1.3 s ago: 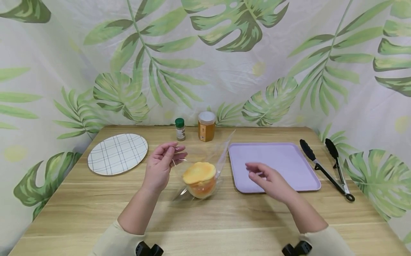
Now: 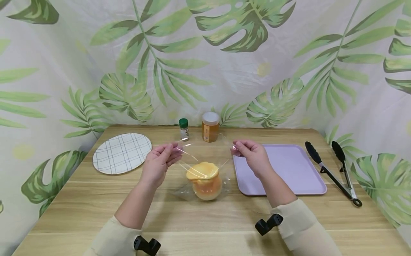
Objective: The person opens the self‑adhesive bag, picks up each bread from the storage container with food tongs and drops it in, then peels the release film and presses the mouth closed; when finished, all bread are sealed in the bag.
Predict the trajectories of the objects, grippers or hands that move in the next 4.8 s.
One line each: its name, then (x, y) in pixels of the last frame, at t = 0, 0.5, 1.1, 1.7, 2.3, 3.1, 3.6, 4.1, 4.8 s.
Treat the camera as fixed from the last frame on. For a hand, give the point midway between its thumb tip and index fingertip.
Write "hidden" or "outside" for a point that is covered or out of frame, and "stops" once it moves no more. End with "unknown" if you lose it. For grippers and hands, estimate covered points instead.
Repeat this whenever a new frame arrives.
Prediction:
clear plastic bag with bread: (205, 174) (206, 173) (206, 174) (207, 174) (208, 176) (209, 177) (209, 176) (210, 177) (211, 179)
left hand: (169, 144) (171, 146) (171, 145) (169, 145) (169, 150) (173, 151) (174, 149) (183, 152) (188, 154)
right hand: (227, 144) (227, 144) (228, 143) (230, 144) (235, 149) (238, 150) (235, 151) (234, 146) (200, 159)

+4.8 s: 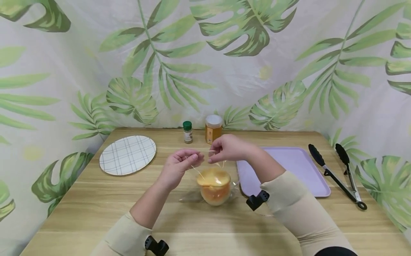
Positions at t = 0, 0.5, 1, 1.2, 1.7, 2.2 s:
clear plastic bag with bread: (214, 180) (207, 181) (205, 180) (205, 180) (204, 177) (205, 175)
left hand: (191, 155) (181, 153) (180, 152) (180, 151) (178, 148) (180, 146)
right hand: (204, 160) (223, 160) (222, 154) (220, 153) (219, 148) (220, 148)

